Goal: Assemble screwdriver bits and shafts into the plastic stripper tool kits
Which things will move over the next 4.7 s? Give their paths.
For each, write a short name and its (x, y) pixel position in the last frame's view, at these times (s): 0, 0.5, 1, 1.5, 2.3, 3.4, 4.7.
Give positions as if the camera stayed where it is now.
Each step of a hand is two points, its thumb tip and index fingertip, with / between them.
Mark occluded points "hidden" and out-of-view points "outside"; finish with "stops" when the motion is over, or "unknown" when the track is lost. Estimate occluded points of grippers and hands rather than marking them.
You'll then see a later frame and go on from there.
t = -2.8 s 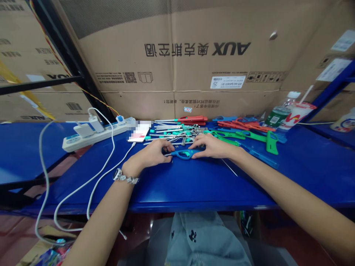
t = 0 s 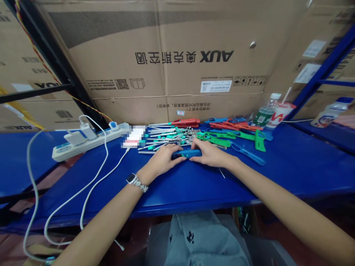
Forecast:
blue plastic tool with metal shaft: (186, 154) (185, 155) (182, 142) (183, 147) (187, 144) (186, 145) (177, 142)
left hand: (186, 158)/(185, 152) (184, 157)/(184, 153) (168, 135)/(160, 150) (182, 125)/(187, 132) (189, 149)/(187, 152) (190, 148)/(190, 149) (175, 120)/(178, 127)
right hand: (191, 159)/(193, 152) (188, 158)/(189, 158) (189, 149)/(195, 151) (179, 150)/(179, 151) (192, 136)/(196, 148) (192, 137)/(194, 141) (180, 145)/(181, 157)

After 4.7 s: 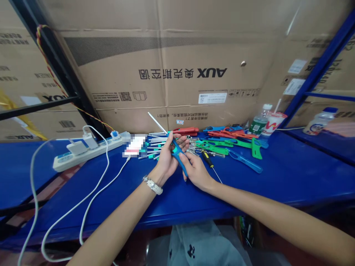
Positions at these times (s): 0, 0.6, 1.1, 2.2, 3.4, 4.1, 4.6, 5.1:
blue plastic tool with metal shaft: (177, 151) (176, 157) (181, 150) (180, 154) (182, 156) (181, 154) stops
left hand: (175, 130)/(178, 137) (176, 130)/(176, 139) (183, 154)/(180, 155) (183, 157)/(182, 155) (183, 160)/(182, 161) (182, 157)/(180, 155) stops
right hand: (179, 154)/(181, 165) (176, 156)/(177, 168) (190, 140)/(192, 144) (183, 149)/(189, 150) (183, 150)/(191, 153) (181, 149)/(187, 150) stops

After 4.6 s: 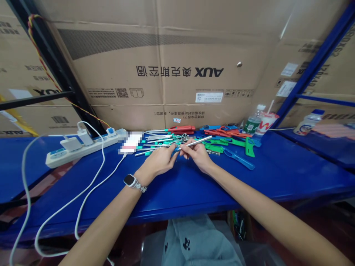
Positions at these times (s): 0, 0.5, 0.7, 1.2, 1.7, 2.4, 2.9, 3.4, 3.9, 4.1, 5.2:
blue plastic tool with metal shaft: (176, 150) (177, 150) (174, 146) (174, 150) (173, 152) (154, 136) (149, 144) (149, 146) (158, 151) (159, 153) (169, 155)
small green plastic collar: hidden hidden hidden hidden hidden hidden hidden (167, 145) (195, 133) (194, 134) (174, 152)
left hand: (176, 153)/(175, 152) (176, 155)/(176, 153) (177, 147)/(176, 150) (170, 128)/(174, 135) (172, 128)/(176, 137) (167, 133)/(160, 143) (156, 144)/(152, 150) (153, 145)/(150, 151) (164, 150)/(163, 148) (164, 151)/(163, 150) (168, 159)/(169, 151)
right hand: (180, 145)/(185, 149) (179, 145)/(184, 148) (179, 147)/(182, 144) (175, 150)/(175, 159) (174, 151)/(175, 162) (181, 150)/(187, 160) (168, 153)/(167, 153) (163, 147)/(164, 145) (196, 133)/(192, 135) (195, 133)/(193, 134) (171, 148)/(178, 152)

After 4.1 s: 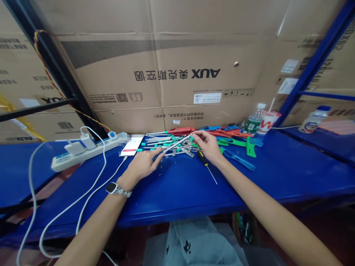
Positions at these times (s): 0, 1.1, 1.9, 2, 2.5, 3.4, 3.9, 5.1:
blue plastic tool with metal shaft: (158, 155) (168, 157) (169, 156) (168, 158) (165, 158) (165, 157) (165, 156) (170, 154)
small green plastic collar: (191, 136) (172, 154) (171, 154) (170, 155) (170, 155) (169, 155) (170, 152) (175, 149)
left hand: (163, 153)/(162, 152) (167, 161)/(168, 153) (171, 158)/(171, 155) (170, 159)/(170, 155) (168, 159)/(171, 149) (166, 160)/(169, 149) (173, 154)/(175, 153) (172, 155)/(172, 153)
right hand: (193, 135)/(191, 135) (168, 150)/(177, 154) (168, 149)/(175, 153) (167, 149)/(175, 154) (162, 151)/(170, 153) (169, 148)/(175, 151) (168, 144)/(175, 149) (174, 143)/(178, 146)

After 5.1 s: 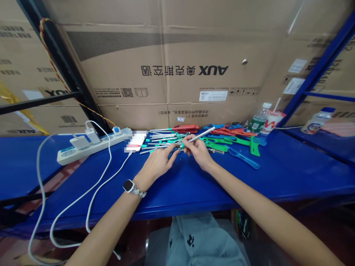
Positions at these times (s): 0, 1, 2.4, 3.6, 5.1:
small green plastic collar: (183, 146) (185, 146) (178, 149) (176, 151) (167, 131)
left hand: (178, 151)/(177, 149) (178, 152)/(178, 154) (175, 156)/(175, 157) (174, 155)/(175, 154) (171, 129)/(176, 140)
right hand: (182, 139)/(185, 142) (184, 138)/(188, 145) (177, 144)/(181, 149) (172, 144)/(179, 151) (176, 160)/(177, 158)

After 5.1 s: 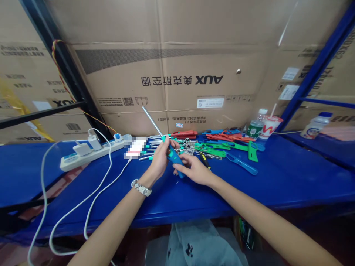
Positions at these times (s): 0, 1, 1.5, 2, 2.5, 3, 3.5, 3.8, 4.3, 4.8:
blue plastic tool with metal shaft: (175, 157) (182, 154) (172, 173) (176, 176) (174, 174) (175, 177) (176, 178) (175, 178) (174, 177) (179, 175)
small green plastic collar: (164, 138) (171, 143) hidden hidden hidden hidden hidden hidden hidden hidden
left hand: (168, 137)/(174, 146) (175, 157)/(173, 161) (172, 175)/(167, 174) (176, 183)/(176, 173) (169, 178)/(173, 173) (173, 181)/(173, 174) (175, 181)/(176, 180) (173, 181)/(174, 181) (175, 180)/(176, 180) (177, 179)/(175, 180)
right hand: (172, 166)/(175, 165) (184, 161)/(187, 160) (183, 177)/(178, 170) (182, 181)/(177, 172) (182, 178)/(176, 172) (184, 180)/(179, 175) (183, 181)/(179, 177) (184, 182)/(178, 177) (180, 181)/(177, 177) (200, 162)/(201, 156)

